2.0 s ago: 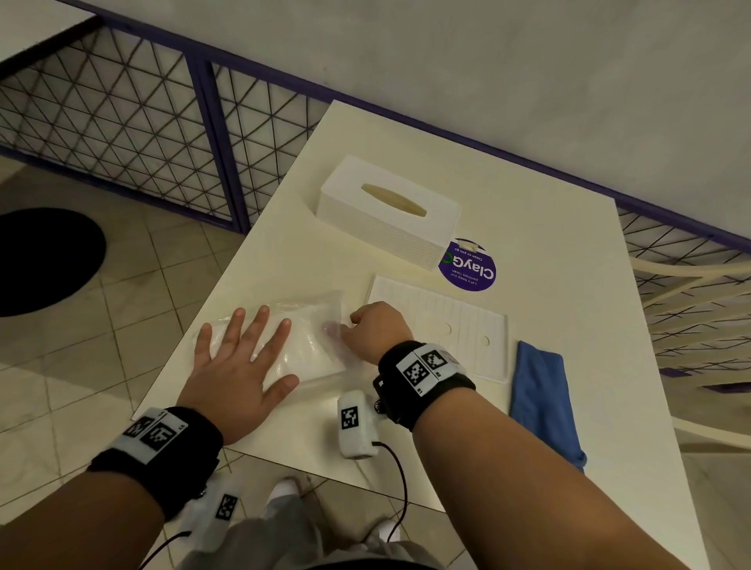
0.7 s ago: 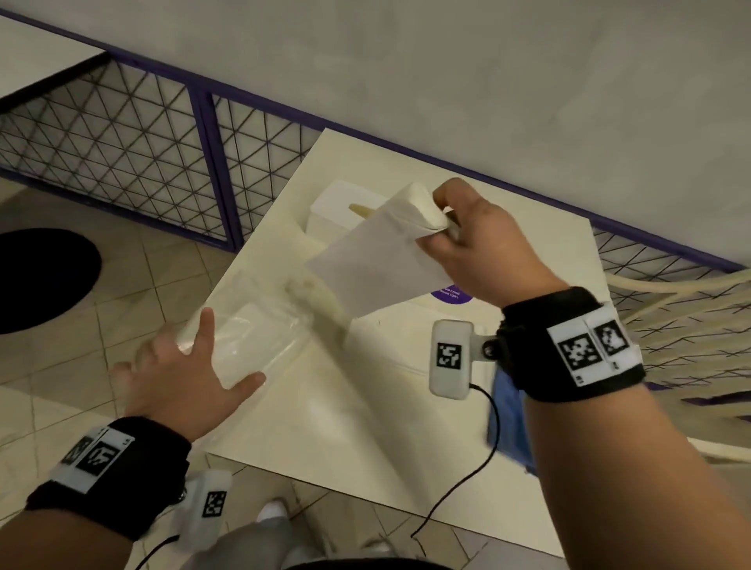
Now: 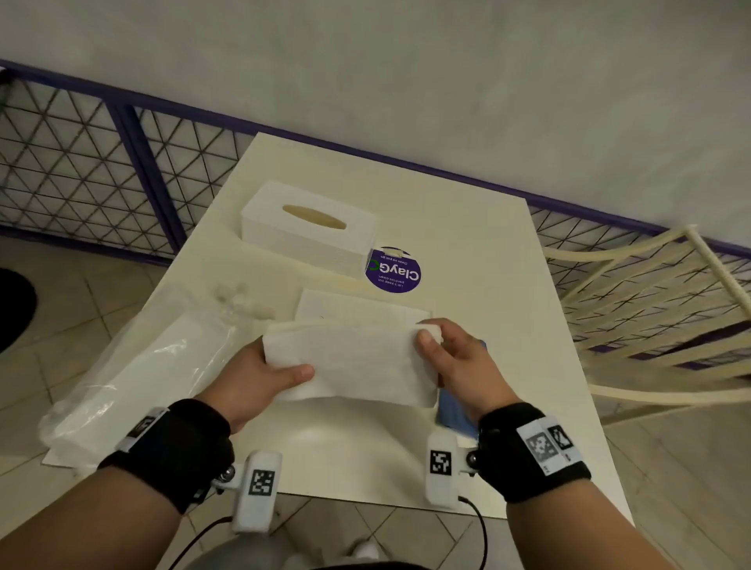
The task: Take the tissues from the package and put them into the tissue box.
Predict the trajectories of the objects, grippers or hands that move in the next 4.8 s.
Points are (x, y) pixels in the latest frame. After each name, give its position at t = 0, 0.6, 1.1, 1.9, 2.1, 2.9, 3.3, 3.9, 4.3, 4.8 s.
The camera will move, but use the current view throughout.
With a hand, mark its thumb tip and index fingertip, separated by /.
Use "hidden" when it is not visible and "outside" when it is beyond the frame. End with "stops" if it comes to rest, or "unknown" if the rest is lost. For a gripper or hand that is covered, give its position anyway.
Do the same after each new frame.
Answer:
clear plastic tissue package: (143, 376) (143, 376) (143, 376) (143, 376) (143, 376) (174, 354) (152, 367) (156, 372) (144, 369) (143, 364)
stack of white tissues: (351, 363) (349, 379) (349, 383) (370, 328) (373, 308) (365, 327) stops
stack of white tissues: (153, 374) (153, 374) (153, 374) (153, 374) (153, 374) (153, 374) (161, 366) (157, 365) (147, 320) (282, 286)
left hand: (314, 369)/(310, 337) (300, 398)/(302, 372) (305, 395)/(301, 370) (324, 319)/(313, 302) (329, 300)/(316, 285) (196, 401)/(141, 324) (193, 426)/(131, 346) (195, 429)/(132, 347) (185, 426)/(104, 339) (271, 331)/(216, 280)
right hand: (412, 331)/(407, 331) (390, 420)/(399, 368) (406, 423)/(403, 357) (422, 326)/(421, 327) (425, 307)/(428, 305) (261, 286)/(249, 281) (196, 326)/(225, 330) (199, 330)/(208, 325) (190, 272)/(191, 263) (336, 246)/(342, 245)

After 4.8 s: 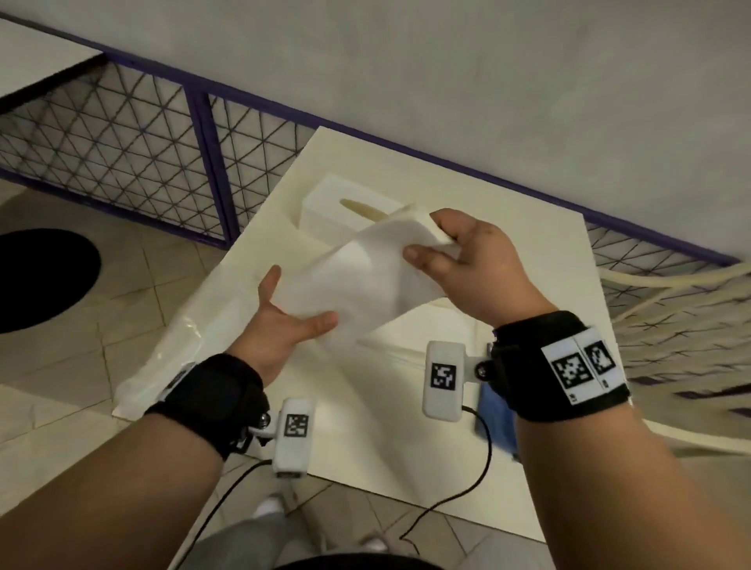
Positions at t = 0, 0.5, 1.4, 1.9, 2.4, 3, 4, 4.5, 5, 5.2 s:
clear plastic tissue package: (194, 337) (194, 337) (194, 337) (194, 337) (194, 337) (211, 363) (239, 315) (239, 329) stops
stack of white tissues: (361, 279) (409, 364) (425, 307) (412, 319) stops
stack of white tissues: (202, 337) (202, 337) (202, 337) (202, 337) (202, 337) (214, 358) (307, 186) (415, 318) (415, 376) (418, 369)
left hand: (336, 320)/(281, 265) (369, 369)/(364, 346) (385, 294)/(367, 266) (356, 302)/(348, 273) (240, 374)/(182, 289) (228, 427)/(185, 336) (273, 352)/(206, 282) (375, 330)/(363, 300) (364, 378)/(370, 343) (365, 372)/(377, 351)
right hand: (408, 245)/(414, 244) (441, 392)/(451, 372) (472, 314)/(490, 300) (456, 304)/(462, 293) (268, 261)/(255, 250) (247, 335)/(242, 312) (353, 158)/(356, 143) (473, 300)/(478, 290) (455, 400)/(466, 373) (458, 392)/(465, 384)

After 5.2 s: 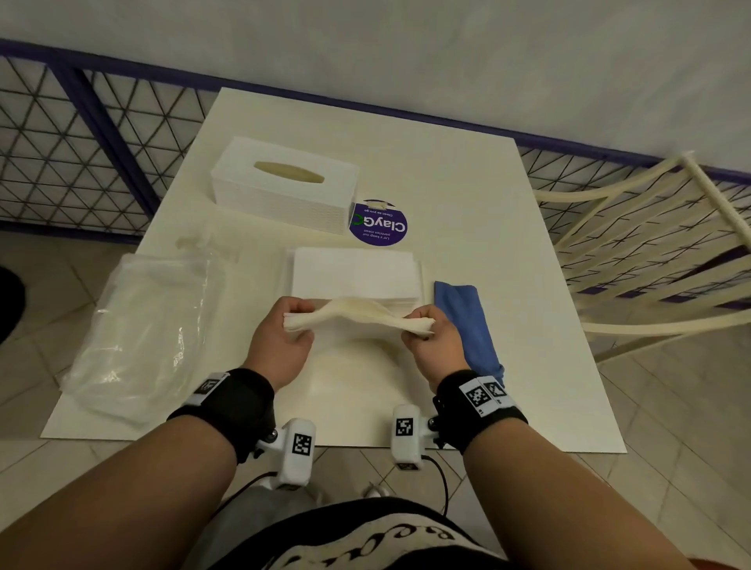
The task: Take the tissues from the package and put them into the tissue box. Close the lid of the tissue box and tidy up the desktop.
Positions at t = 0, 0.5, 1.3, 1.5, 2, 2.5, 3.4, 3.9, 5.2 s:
white slotted tissue box cover: (285, 183) (285, 183) (285, 183) (285, 183) (285, 183) (287, 179) (363, 251) (358, 269) (352, 270)
stack of white tissues: (358, 320) (356, 323) (349, 249) stops
left hand: (308, 335)/(313, 311) (306, 339)/(313, 316) (319, 261)/(294, 223) (345, 276)/(340, 245) (347, 285)/(342, 255) (248, 172)/(204, 157) (289, 253)/(277, 253) (289, 265)/(275, 269) (277, 260)/(275, 279)
right hand: (406, 334)/(409, 325) (403, 340)/(402, 330) (410, 248)/(428, 232) (362, 261)/(366, 237) (366, 272)/(380, 250) (338, 189)/(361, 195) (448, 256)/(453, 262) (434, 277)/(439, 277) (429, 262)/(434, 269)

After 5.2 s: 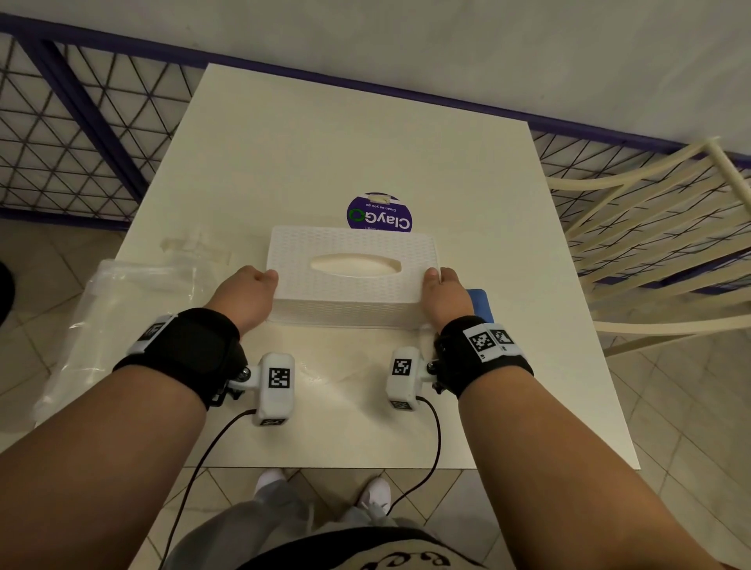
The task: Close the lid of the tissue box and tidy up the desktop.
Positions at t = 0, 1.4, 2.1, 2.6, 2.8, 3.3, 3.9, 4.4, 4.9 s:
clear plastic tissue package: (117, 323) (117, 323) (117, 323) (117, 323) (117, 323) (117, 323) (117, 323) (115, 300) (287, 282)
white slotted tissue box cover: (353, 275) (352, 263) (350, 262) (351, 261) (348, 261) (363, 237) stops
stack of white tissues: (354, 266) (354, 266) (354, 266) (350, 250) (355, 249) (365, 224) stops
left hand: (271, 267)/(269, 285) (285, 269)/(284, 232) (284, 273)/(283, 234) (285, 272)/(286, 232) (288, 260)/(272, 222) (298, 254)/(295, 246) (86, 311)/(50, 325) (128, 301)/(141, 304) (255, 276)/(260, 258)
right hand: (437, 267)/(441, 272) (394, 265)/(397, 239) (348, 259)/(350, 260) (360, 235)/(363, 234) (413, 218)/(412, 223) (418, 253)/(421, 253) (198, 321)/(231, 310) (197, 278)/(223, 277) (370, 282)/(352, 266)

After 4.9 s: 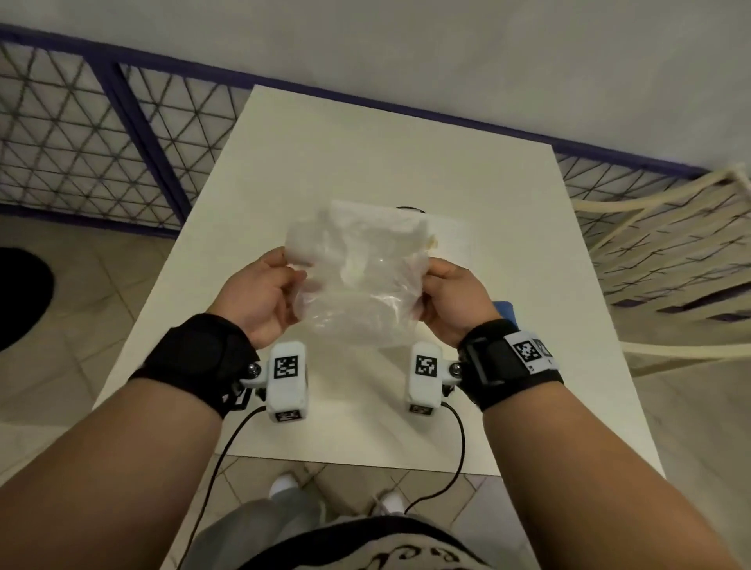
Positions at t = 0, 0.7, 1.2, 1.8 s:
clear plastic tissue package: (358, 276) (408, 307) (397, 302) (480, 246)
left hand: (304, 277)/(311, 260) (375, 280)/(380, 268) (360, 308)/(365, 288) (335, 343)/(343, 312)
right hand: (409, 287)/(396, 270) (439, 301)/(432, 288) (424, 321)/(422, 293) (502, 288)/(522, 243)

